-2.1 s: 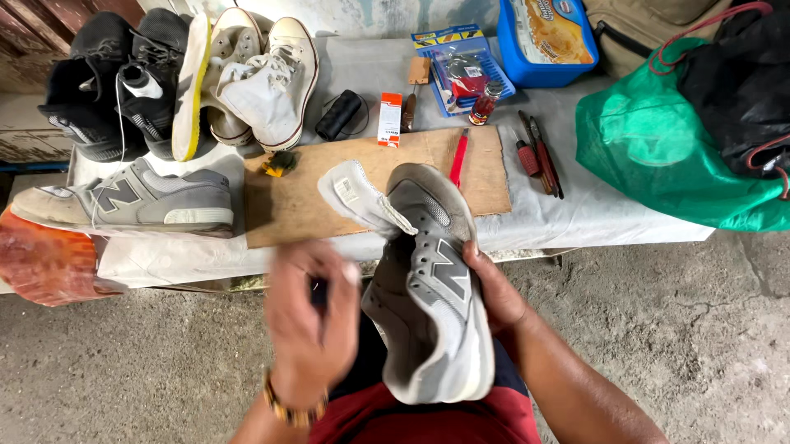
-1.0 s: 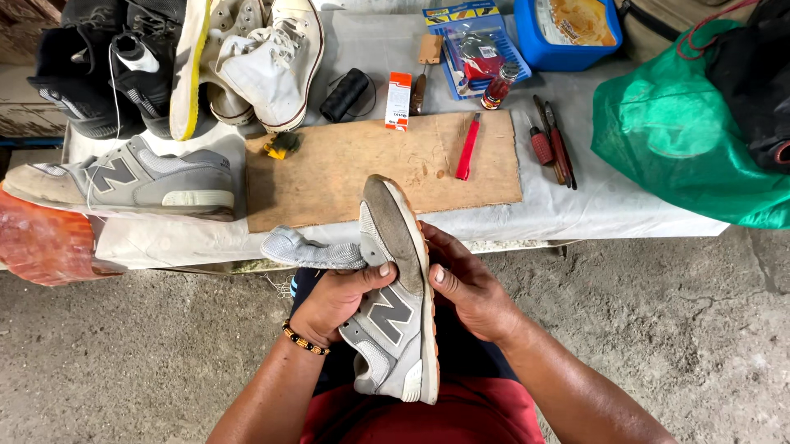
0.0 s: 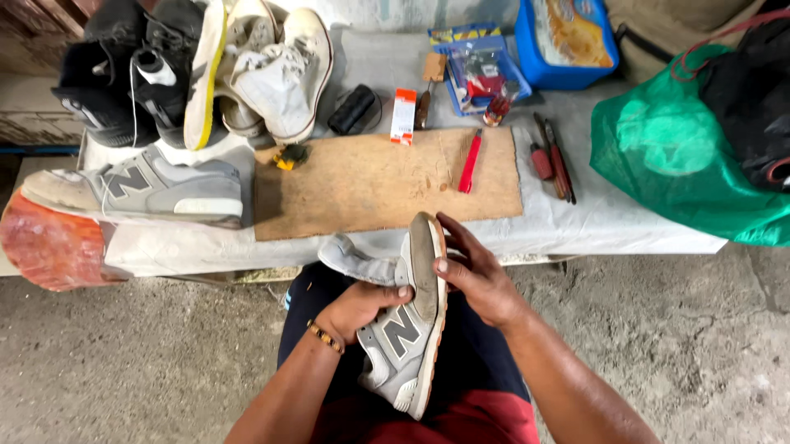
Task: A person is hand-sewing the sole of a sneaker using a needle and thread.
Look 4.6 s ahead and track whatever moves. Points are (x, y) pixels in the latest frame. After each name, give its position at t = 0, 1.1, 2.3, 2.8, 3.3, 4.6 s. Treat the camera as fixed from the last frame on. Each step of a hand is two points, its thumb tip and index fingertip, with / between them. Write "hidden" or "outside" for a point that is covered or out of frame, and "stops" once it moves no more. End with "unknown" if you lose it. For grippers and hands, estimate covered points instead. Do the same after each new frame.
grey New Balance sneaker: (405, 318) (401, 282) (398, 297) (400, 279) (403, 267) (405, 261)
wooden-handled sewing awl: (422, 107) (422, 107) (422, 107) (422, 107) (417, 109) (439, 143)
small tan block: (433, 67) (433, 67) (433, 67) (433, 67) (430, 60) (414, 104)
left hand: (426, 299)/(428, 269) (423, 278)/(415, 279) (393, 279)/(361, 299) (418, 227)/(394, 228) (425, 199)/(413, 206) (423, 102)/(423, 121)
right hand: (436, 262)/(440, 216) (427, 249)/(421, 207) (432, 220)/(428, 195) (429, 121)/(425, 108) (407, 123)/(414, 101) (440, 143)/(428, 120)

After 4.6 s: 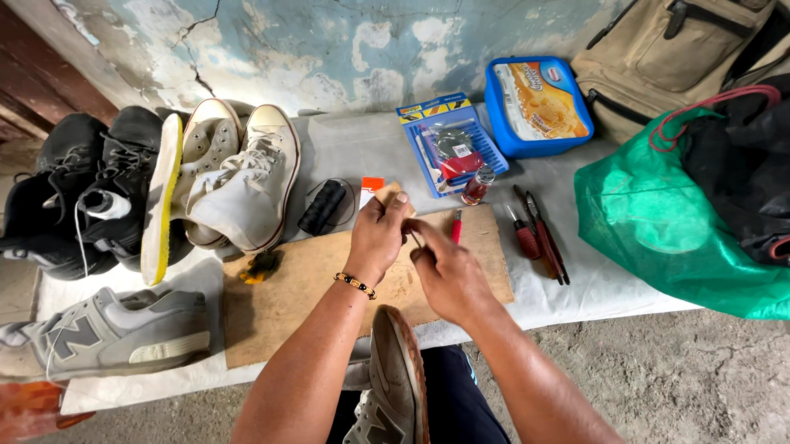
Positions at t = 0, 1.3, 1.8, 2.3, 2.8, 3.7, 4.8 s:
grey New Balance sneaker: (393, 392) (396, 391) (398, 389) (399, 387) (393, 400) (397, 409) (397, 409)
wooden-handled sewing awl: (420, 247) (427, 291) (428, 304) (427, 305) (411, 300) (354, 423) (399, 390)
white thread spool: (106, 205) (106, 205) (106, 205) (106, 205) (106, 205) (106, 205) (68, 156)
length of white thread: (85, 269) (85, 269) (92, 242) (51, 282) outside outside (218, 358)
left hand: (400, 197)/(401, 214) (235, 255)/(245, 248) (121, 263)/(117, 263) (76, 267)/(94, 263) outside outside (86, 185)/(98, 159)
right hand: (419, 251)/(405, 223) (415, 311)/(414, 275) (414, 319)/(411, 284) (409, 321)/(411, 282) (394, 323)/(393, 289) outside (373, 420)/(366, 421)

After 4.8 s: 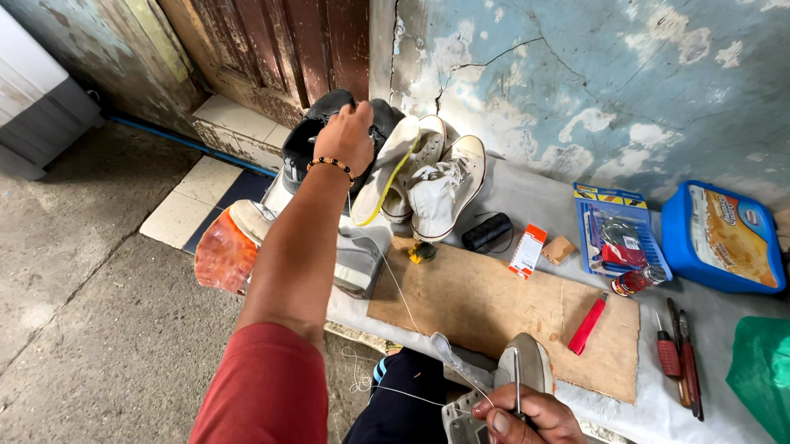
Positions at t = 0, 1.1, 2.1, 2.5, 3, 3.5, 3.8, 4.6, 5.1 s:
wooden-handled sewing awl: (518, 405) (489, 419) (537, 409) (524, 390) (547, 383) (555, 367) (532, 363) (546, 358) (552, 355)
white thread spool: (358, 117) (351, 154) stops
length of white thread: (401, 296) (402, 395) (452, 390) (462, 408) (448, 337) (396, 338) (389, 324) (405, 325) (412, 317)
left hand: (351, 139)/(366, 126) (332, 289)/(294, 304) (423, 346)/(440, 326) (481, 428)/(497, 361) (357, 225)/(363, 210) (401, 250)/(419, 217) (496, 373)/(513, 325) (380, 244)/(399, 215) (408, 265)/(414, 251)
right hand: (491, 414)/(478, 414) (463, 426)/(452, 424) (504, 416)/(495, 405) (490, 397)/(484, 387) (511, 385)/(506, 378) (517, 365)/(514, 364) (497, 366)/(496, 361) (510, 359)/(507, 355) (518, 360)/(515, 355)

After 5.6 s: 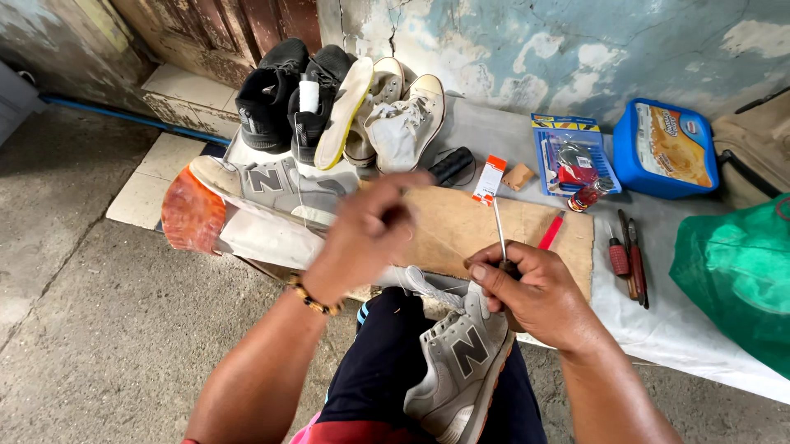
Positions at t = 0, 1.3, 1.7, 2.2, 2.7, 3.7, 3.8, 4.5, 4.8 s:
grey New Balance sneaker: (465, 358) (465, 358) (465, 358) (465, 358) (465, 358) (470, 353) (470, 353) (467, 360) (441, 377)
wooden-handled sewing awl: (506, 259) (530, 261) (503, 256) (501, 261) (546, 263) (541, 267) (538, 269) (520, 279) (505, 311)
length of white thread: (426, 247) (393, 227) (366, 227) (377, 236) (386, 231) (375, 237) stops
left hand: (410, 210)/(431, 175) (280, 154)/(289, 118) (460, 256)/(471, 209) (476, 265)/(498, 236) (344, 169)/(354, 142) (438, 298)/(441, 292) (448, 319)/(443, 322) (477, 421)/(480, 384) (449, 421)/(459, 391)
right hand: (472, 269)/(473, 267) (497, 268)/(497, 267) (469, 265)/(470, 264) (468, 266)/(468, 265) (513, 268)/(513, 265) (518, 271)/(515, 260) (521, 269)/(517, 254) (503, 278)/(497, 267) (492, 318)/(485, 294)

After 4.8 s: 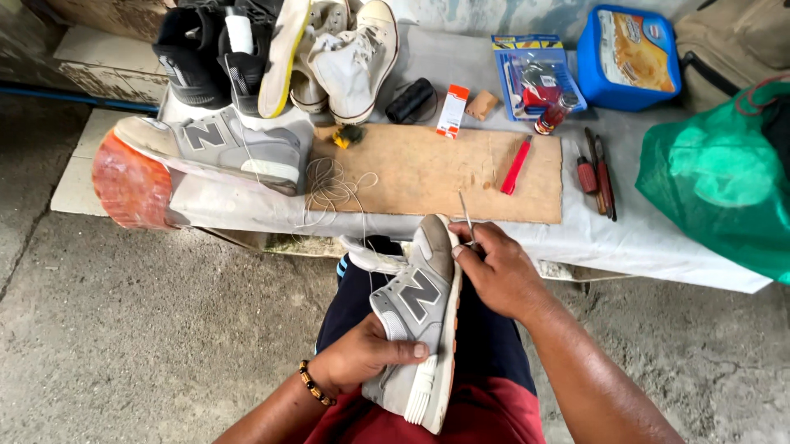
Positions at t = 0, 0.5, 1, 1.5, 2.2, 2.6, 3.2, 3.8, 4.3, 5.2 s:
grey New Balance sneaker: (417, 314) (404, 341) (400, 345) (397, 344) (404, 343) (411, 334) (410, 331) (411, 328) (416, 326) (428, 313)
wooden-handled sewing awl: (473, 241) (470, 325) (484, 356) (488, 366) (499, 357) (502, 343) (492, 332) (488, 333) (497, 324) (493, 302)
length of white thread: (333, 194) (333, 194) (333, 194) (333, 194) (333, 194) (333, 194) (333, 194) (333, 194) (333, 194) (412, 307)
left hand: (425, 353)/(434, 324) (412, 351)/(423, 339) (404, 357)/(416, 333) (393, 363)/(409, 334) (401, 366)/(415, 338) (373, 346)/(399, 333) (429, 331)/(439, 319) (426, 326)/(435, 320) (412, 324)/(421, 321) (392, 280)/(400, 285)
right hand: (460, 250)/(453, 228) (465, 337)/(452, 320) (482, 358)/(459, 324) (488, 377)/(466, 346) (498, 368)/(463, 336) (503, 355)/(473, 327) (503, 345)/(468, 321) (481, 336)/(448, 323) (484, 326)/(461, 314) (466, 287)/(459, 279)

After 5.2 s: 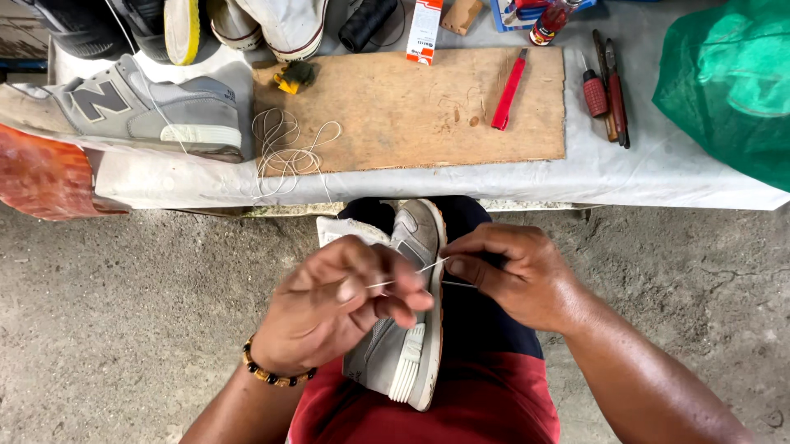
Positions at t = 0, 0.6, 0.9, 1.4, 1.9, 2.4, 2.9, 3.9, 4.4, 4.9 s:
grey New Balance sneaker: (401, 314) (398, 303) (401, 304) (404, 301) (404, 302) (404, 302) (375, 292) (361, 246) (353, 234) (381, 271)
wooden-handled sewing awl: (484, 274) (475, 297) (472, 294) (475, 295) (577, 201) (479, 284) (547, 211) (531, 175) (500, 221) (502, 84)
length of white thread: (395, 279) (292, 159) (293, 158) (293, 156) (473, 248) (467, 259) (464, 234) (455, 220) (436, 217) (443, 115)
left hand: (352, 278)/(363, 282) (396, 288)/(408, 286) (391, 289)/(403, 286) (388, 297)/(400, 294) (383, 301)/(393, 297) (412, 311)/(423, 294) (375, 323)/(383, 287) (367, 297)/(371, 259) (354, 286)/(366, 253) (371, 341)/(387, 314)
right hand: (451, 259)/(443, 250) (452, 287)/(455, 296) (449, 294)/(451, 298) (453, 305)/(458, 309) (613, 145)/(573, 140) (451, 295)/(457, 283) (523, 207)/(524, 167) (531, 182)/(499, 137) (465, 212)/(464, 204) (448, 79)/(455, 78)

